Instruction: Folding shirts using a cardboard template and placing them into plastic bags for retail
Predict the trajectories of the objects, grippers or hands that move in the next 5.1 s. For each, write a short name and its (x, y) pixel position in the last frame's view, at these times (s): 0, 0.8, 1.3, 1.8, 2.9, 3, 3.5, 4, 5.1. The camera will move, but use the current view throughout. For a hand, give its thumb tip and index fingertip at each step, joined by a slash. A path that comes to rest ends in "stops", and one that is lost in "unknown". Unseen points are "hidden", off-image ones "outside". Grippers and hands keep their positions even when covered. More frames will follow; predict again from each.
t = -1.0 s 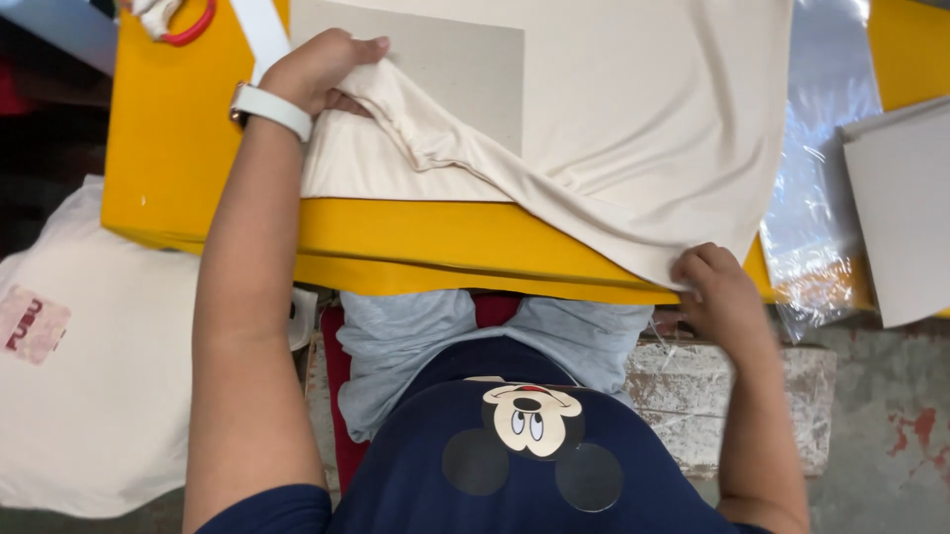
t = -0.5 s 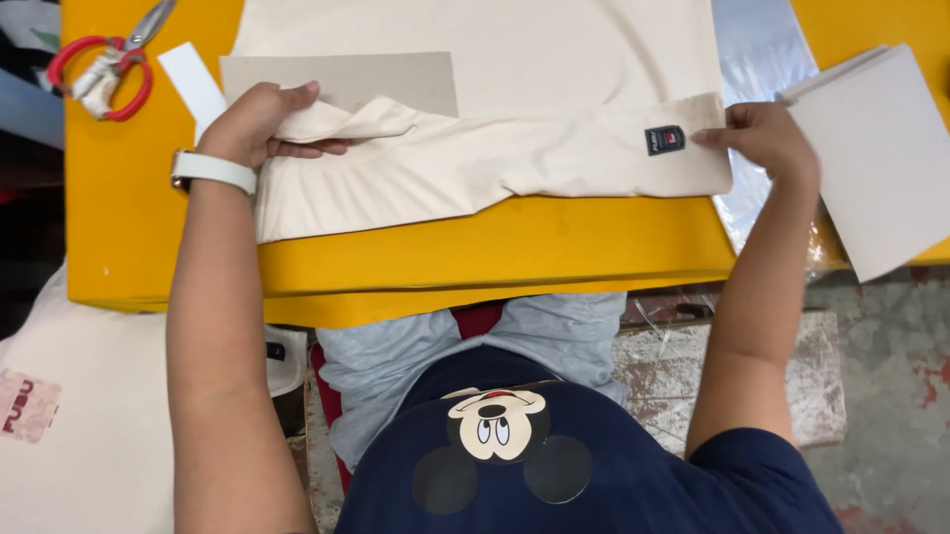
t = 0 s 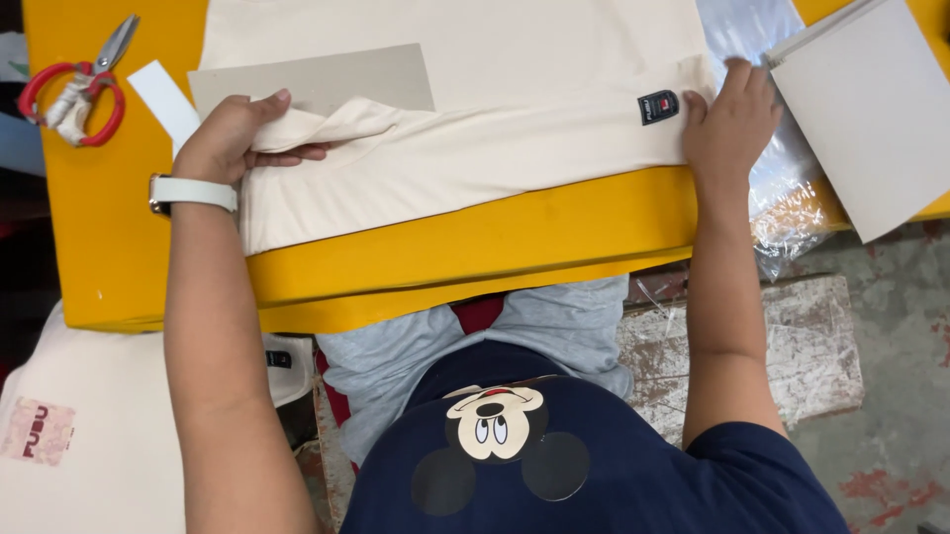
cream T-shirt: (468, 119) (457, 81) (432, 87) (458, 129) (464, 120) (461, 119) (460, 121) (465, 121) (474, 124)
left hand: (293, 93)/(306, 118) (286, 90)/(309, 84) (288, 108)/(303, 82) (275, 103)/(294, 97) (356, 118)/(300, 59) (358, 122)/(302, 58) (351, 123)/(307, 65) (354, 119)/(312, 62) (262, 96)/(266, 57)
right hand: (689, 90)/(715, 73) (350, 77)/(341, 65) outside (330, 237)/(342, 222) (345, 240)/(344, 235) (360, 236)/(346, 231) outside outside (405, 77)/(409, 57)

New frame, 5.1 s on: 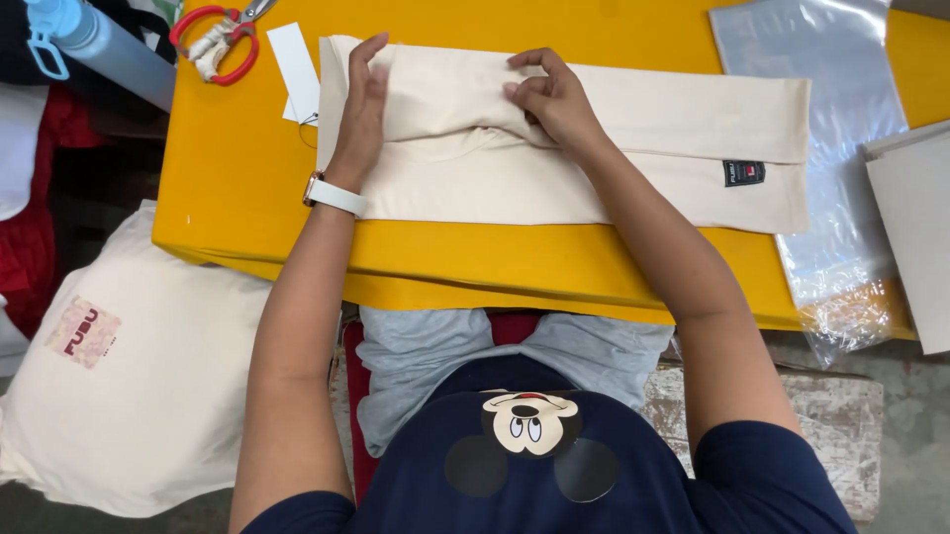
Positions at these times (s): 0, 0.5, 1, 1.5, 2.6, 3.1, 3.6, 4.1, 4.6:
cream T-shirt: (561, 145) (557, 151) (564, 142) (561, 143) (522, 136) (359, 125) (471, 117) (576, 161) (557, 157)
left hand: (381, 75)/(390, 42) (402, 117)/(402, 92) (358, 23)/(347, 29) (334, 36)/(317, 29) (441, 151)/(425, 95) (401, 153)/(383, 98) (440, 131)/(444, 100) (526, 67)/(492, 88) (488, 59)/(475, 56)
right hand: (508, 88)/(515, 71) (438, 110)/(419, 97) (393, 165)/(383, 120) (385, 176)/(380, 120) (758, 127)/(774, 114) outside (613, 154)/(618, 130) (662, 90)/(662, 92) (630, 50)/(647, 49)

